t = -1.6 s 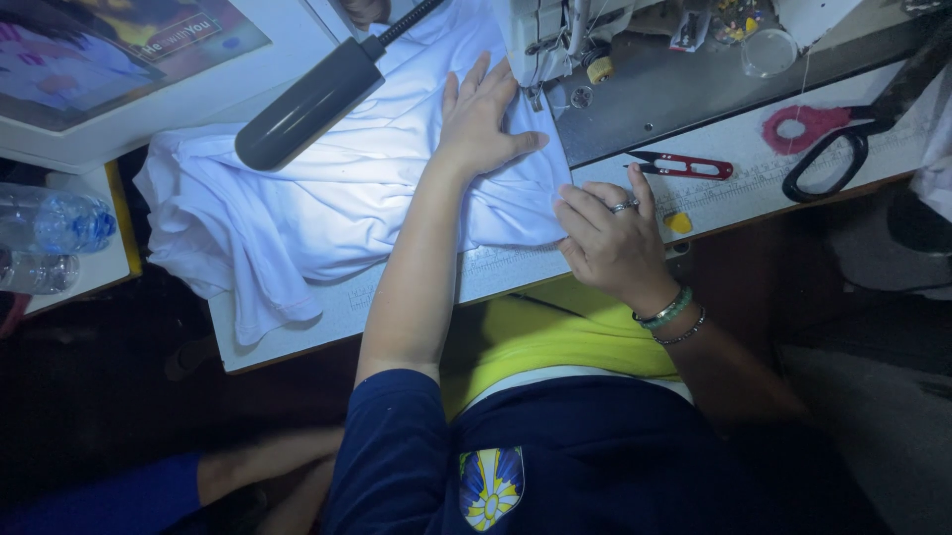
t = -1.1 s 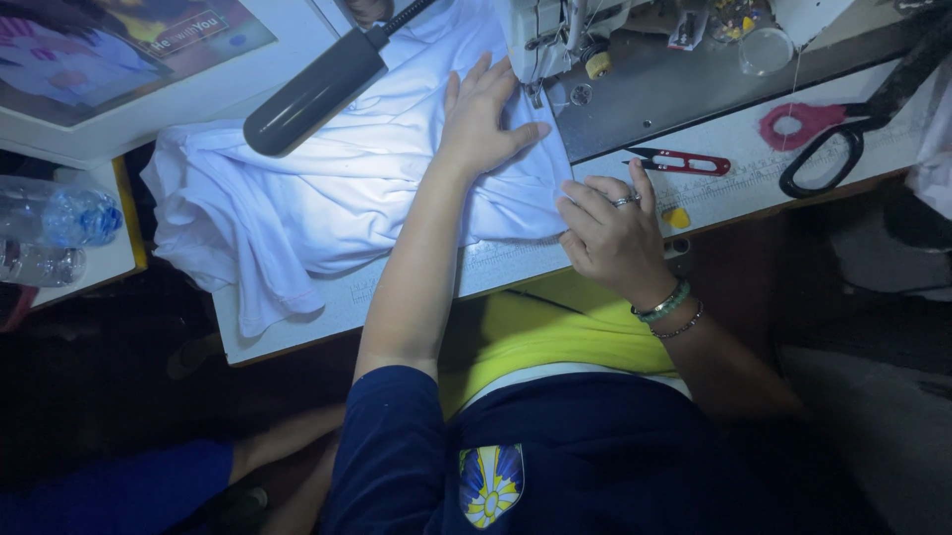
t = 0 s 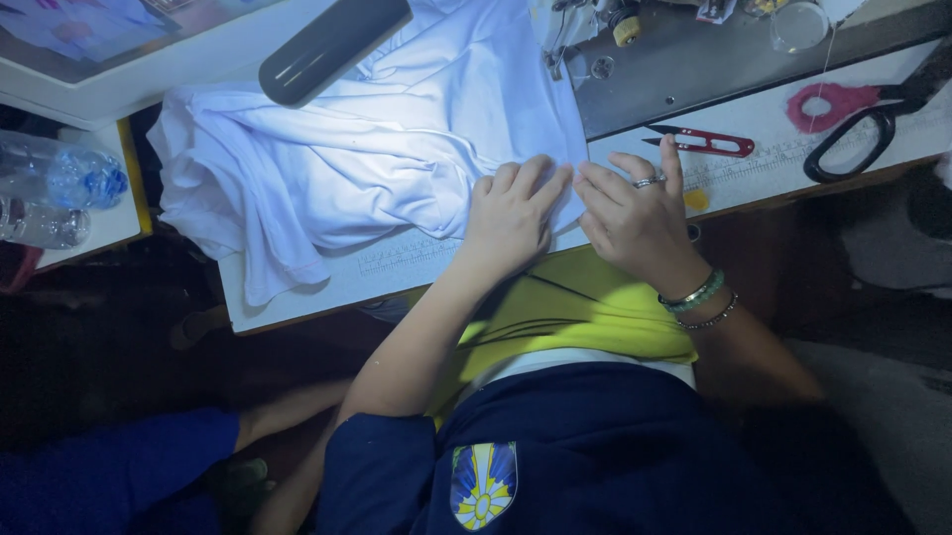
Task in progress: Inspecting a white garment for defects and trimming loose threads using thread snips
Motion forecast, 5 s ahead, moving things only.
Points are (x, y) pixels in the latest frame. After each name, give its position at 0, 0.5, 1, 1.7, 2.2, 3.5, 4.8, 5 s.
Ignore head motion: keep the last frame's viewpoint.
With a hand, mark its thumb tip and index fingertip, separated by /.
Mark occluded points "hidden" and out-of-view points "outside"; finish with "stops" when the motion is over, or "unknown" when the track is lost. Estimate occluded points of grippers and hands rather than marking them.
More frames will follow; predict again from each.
left hand: (540, 210)/(568, 171) (539, 212)/(570, 169) (538, 210)/(569, 167) (543, 188)/(568, 146) (547, 164)/(560, 114) (506, 170)/(486, 145) (331, 172)/(290, 105) (240, 144)/(248, 115)
right hand: (587, 204)/(578, 182) (586, 206)/(578, 183) (585, 205)/(576, 182) (581, 189)/(577, 162) (577, 162)/(576, 133) (579, 156)/(585, 109) (534, 242)/(500, 195) (562, 261)/(536, 228)

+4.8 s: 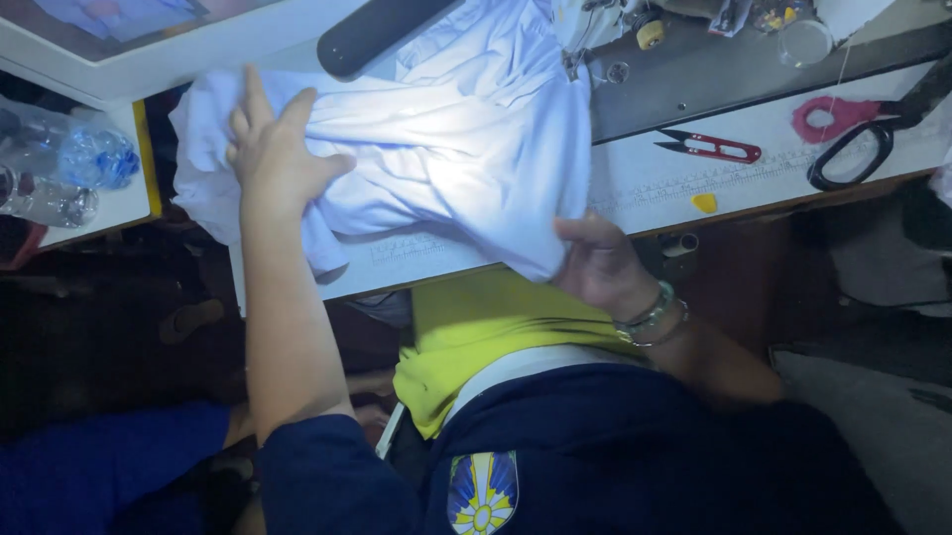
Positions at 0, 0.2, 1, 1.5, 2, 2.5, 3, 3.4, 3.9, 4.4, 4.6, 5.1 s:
left hand: (350, 159)/(314, 92) (260, 128)/(271, 101) (566, 256)/(586, 196) (575, 308)/(585, 269) (573, 315)/(578, 309) (557, 328)/(563, 313) (572, 236)/(575, 232) (590, 245)/(577, 203) (547, 229)/(543, 200) (532, 226)/(529, 206) (532, 225)/(529, 209) (533, 234)/(524, 211)
right hand: (553, 231)/(519, 187) (577, 252)/(550, 221) (619, 272)/(641, 271) (611, 292)/(589, 264) (604, 301)/(610, 296) (583, 322)/(585, 318) (565, 325)/(564, 327) (553, 320)/(548, 328) (574, 283)/(569, 270) (576, 230)/(574, 209) (561, 201)/(549, 190) (548, 187)/(542, 187)

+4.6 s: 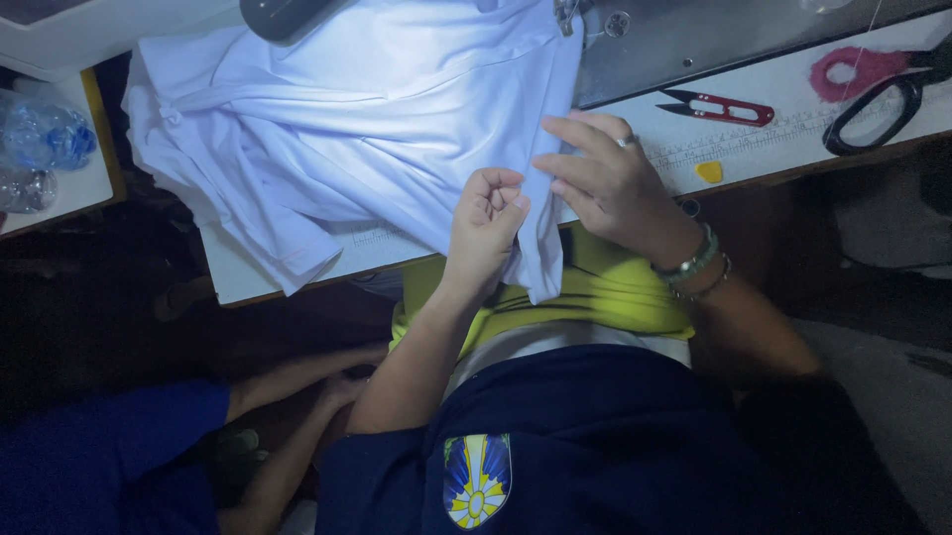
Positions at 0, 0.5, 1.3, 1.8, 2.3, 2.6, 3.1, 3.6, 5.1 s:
left hand: (523, 201)/(519, 184) (522, 213)/(512, 188) (512, 228)/(509, 189) (548, 239)/(554, 197) (589, 271)/(603, 228) (522, 259)/(501, 245) (556, 149)/(569, 94) (590, 173)/(608, 116) (598, 182)/(604, 107)
right hand: (553, 176)/(539, 164) (538, 161)/(531, 160) (543, 171)/(540, 156) (582, 205)/(560, 205) (594, 211)/(587, 207) (579, 239)/(569, 230) (596, 242)/(576, 229) (589, 234)/(596, 228) (602, 230)/(603, 232)

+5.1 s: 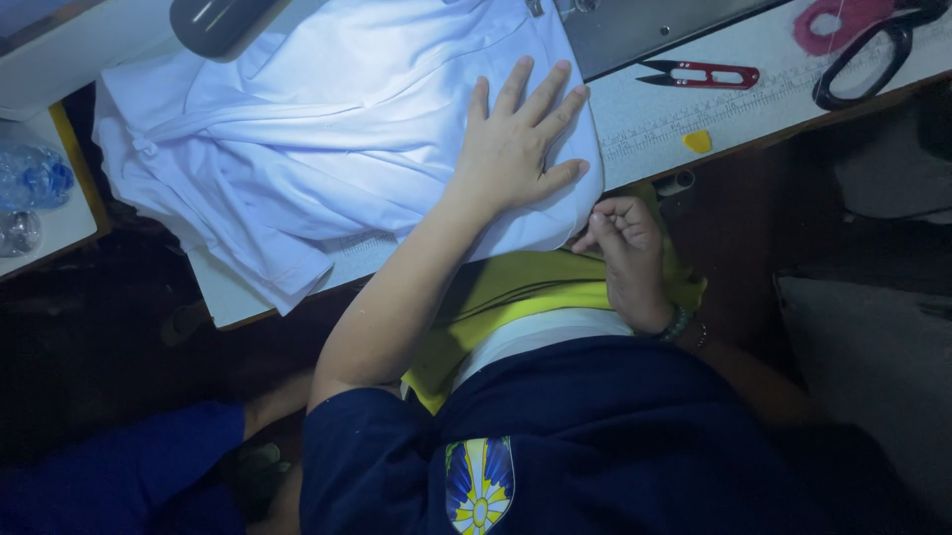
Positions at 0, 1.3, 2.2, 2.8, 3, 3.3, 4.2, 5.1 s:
left hand: (586, 166)/(584, 88) (578, 164)/(580, 109) (599, 204)/(614, 143) (568, 183)/(565, 171) (544, 120)/(534, 61) (536, 126)/(526, 61) (530, 131)/(546, 78) (574, 176)/(573, 114)
right hand: (595, 215)/(596, 216) (612, 207)/(613, 222) (616, 184)/(618, 179) (593, 175)/(573, 164) (588, 179)/(567, 161) (584, 191)/(560, 168) (595, 192)/(580, 193) (590, 214)/(569, 206)

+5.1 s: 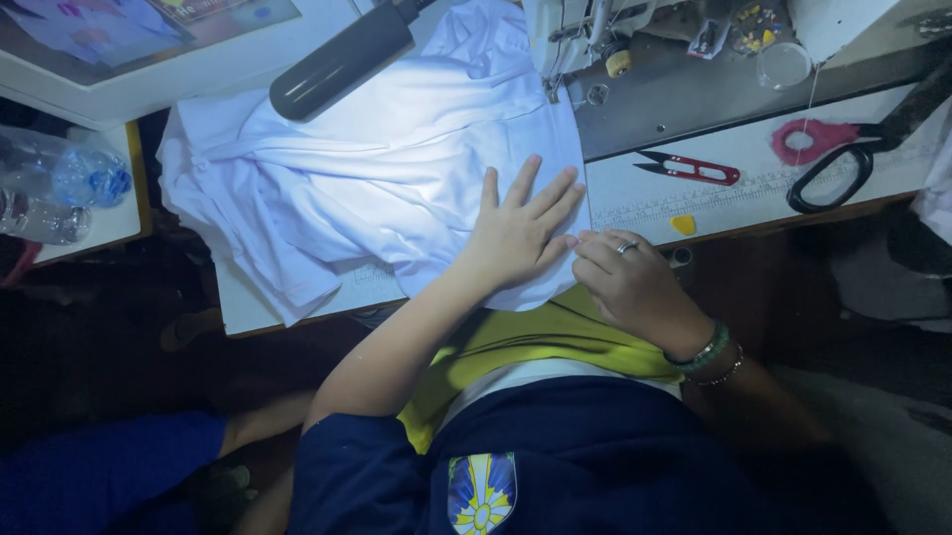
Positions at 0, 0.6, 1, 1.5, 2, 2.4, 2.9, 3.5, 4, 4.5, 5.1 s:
white garment: (387, 171) (385, 171) (384, 167) (378, 160) (367, 154) (361, 149) (351, 146) (345, 141) (343, 145) (349, 130) (370, 135)
left hand: (577, 237)/(583, 184) (575, 235)/(581, 181) (573, 223)/(580, 169) (570, 198)/(574, 146) (561, 171)/(557, 131) (548, 147)/(541, 114) (541, 119)/(533, 83) (531, 92)/(522, 55) (431, 152)/(435, 93) (256, 177)/(244, 155) (318, 117)/(284, 79)
right hand: (589, 274)/(571, 264) (591, 271)/(571, 262) (588, 256)/(569, 249) (581, 224)/(571, 226) (575, 193)/(569, 196) (576, 166)/(572, 180) (578, 140)/(577, 157) (567, 128)/(556, 126) (558, 157)/(550, 135) (473, 194)/(450, 172) (591, 192)/(580, 205)

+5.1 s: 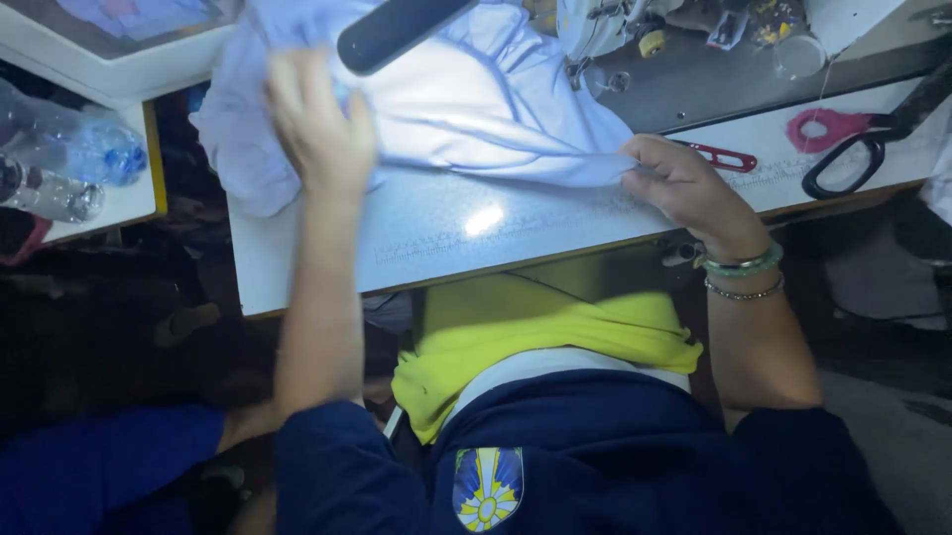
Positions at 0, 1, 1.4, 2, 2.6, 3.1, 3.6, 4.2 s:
white garment: (409, 107) (395, 142) (392, 137) (381, 137) (363, 146) (376, 146) (386, 148) (357, 157)
left hand: (353, 91)/(326, 48) (372, 244)/(398, 241) (368, 223)/(398, 199) (279, 240)/(311, 190) (281, 298)/(294, 242) (287, 305)/(301, 230) (372, 237)/(337, 172) (355, 292)/(332, 263)
right hand: (625, 168)/(613, 182) (546, 211)/(537, 211) (524, 209)/(535, 218) (539, 160)/(531, 179) (475, 188)/(482, 183) (723, 143)/(714, 153) outside outside

